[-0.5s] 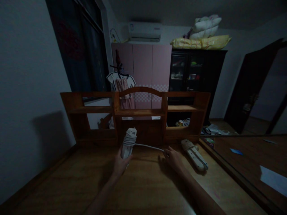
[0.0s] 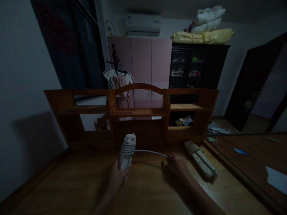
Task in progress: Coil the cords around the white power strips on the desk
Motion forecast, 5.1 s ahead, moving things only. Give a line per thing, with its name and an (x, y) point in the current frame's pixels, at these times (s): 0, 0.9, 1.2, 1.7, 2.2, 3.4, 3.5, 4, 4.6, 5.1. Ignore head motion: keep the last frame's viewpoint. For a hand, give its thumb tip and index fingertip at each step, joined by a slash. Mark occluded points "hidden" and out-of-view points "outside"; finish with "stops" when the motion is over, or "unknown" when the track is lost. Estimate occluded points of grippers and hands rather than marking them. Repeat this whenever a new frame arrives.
white power strip with grey cord: (126, 155) (127, 156) (127, 157) (125, 159) (128, 159) (137, 165) (137, 166) (145, 169) (148, 173) outside
left hand: (130, 164)/(125, 157) (131, 165)/(125, 159) (131, 165)/(126, 161) (130, 165)/(125, 160) (132, 166)/(129, 161) (141, 173)/(136, 163) (141, 173)/(137, 163) (133, 179)/(144, 162) (134, 176)/(146, 164) (154, 208)/(163, 204)
right hand: (169, 159)/(167, 161) (168, 161)/(167, 163) (168, 163)/(164, 158) (166, 164)/(162, 159) (168, 164)/(164, 161) (161, 165)/(158, 160) (160, 167)/(157, 162) (155, 182)/(149, 177) (158, 178)/(161, 174) (167, 200)/(165, 191)

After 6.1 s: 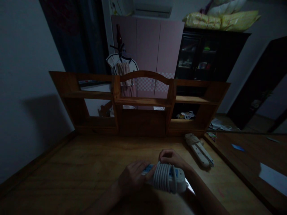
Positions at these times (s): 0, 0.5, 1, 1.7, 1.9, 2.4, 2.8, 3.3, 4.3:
white power strip with grey cord: (161, 176) (160, 174) (152, 159) (140, 150) (142, 153) (148, 160) (150, 161) (148, 160) (147, 158)
left hand: (146, 176)/(154, 170) (146, 174)/(154, 169) (146, 169)/(148, 152) (144, 156)/(141, 149) (145, 158)/(144, 154) (152, 167)/(150, 158) (153, 169)/(152, 158) (152, 167)/(150, 160) unknown

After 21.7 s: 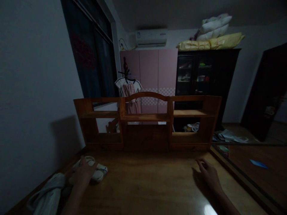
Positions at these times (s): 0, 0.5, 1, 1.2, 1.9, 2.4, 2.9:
cream power strip with beige cord: (97, 170) (104, 172) (139, 171) (148, 172) (153, 173) stops
right hand: (198, 162)/(197, 162) (197, 163)/(196, 162) (193, 163)/(190, 162) (174, 166)/(172, 164) (161, 171)/(155, 163) (163, 167)/(161, 164) (167, 161)/(166, 160)

